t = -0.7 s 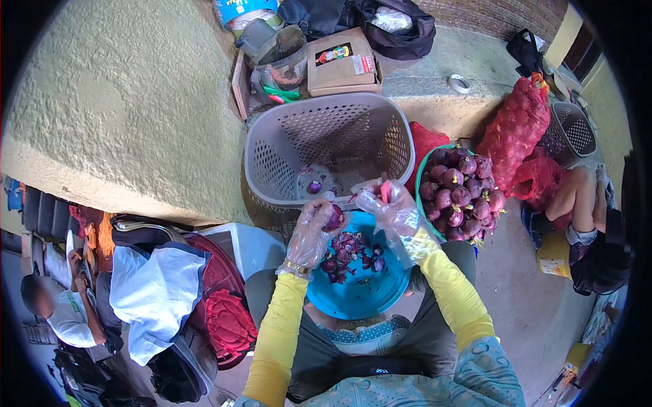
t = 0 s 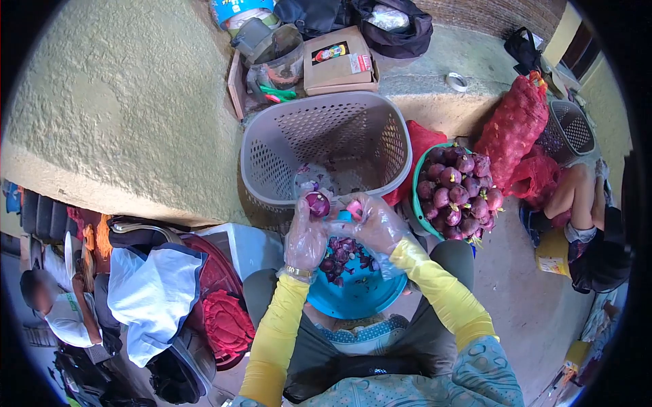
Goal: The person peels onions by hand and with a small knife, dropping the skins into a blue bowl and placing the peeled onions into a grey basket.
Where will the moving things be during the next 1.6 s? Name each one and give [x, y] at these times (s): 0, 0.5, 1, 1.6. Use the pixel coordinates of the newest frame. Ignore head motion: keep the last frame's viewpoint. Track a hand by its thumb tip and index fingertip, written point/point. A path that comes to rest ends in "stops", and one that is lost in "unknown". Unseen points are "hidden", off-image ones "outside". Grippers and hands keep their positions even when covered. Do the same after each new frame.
red onion: [318, 205] [333, 203] [333, 205] [340, 212]
small knife with pink handle: [354, 209] [365, 203] [362, 198] [362, 206]
left hand: [301, 203]/[313, 189] [322, 206]/[328, 190] [335, 218]/[327, 189] [342, 224]/[336, 197]
right hand: [334, 229]/[343, 210] [345, 211]/[350, 196] [352, 222]/[362, 197] [354, 225]/[367, 204]

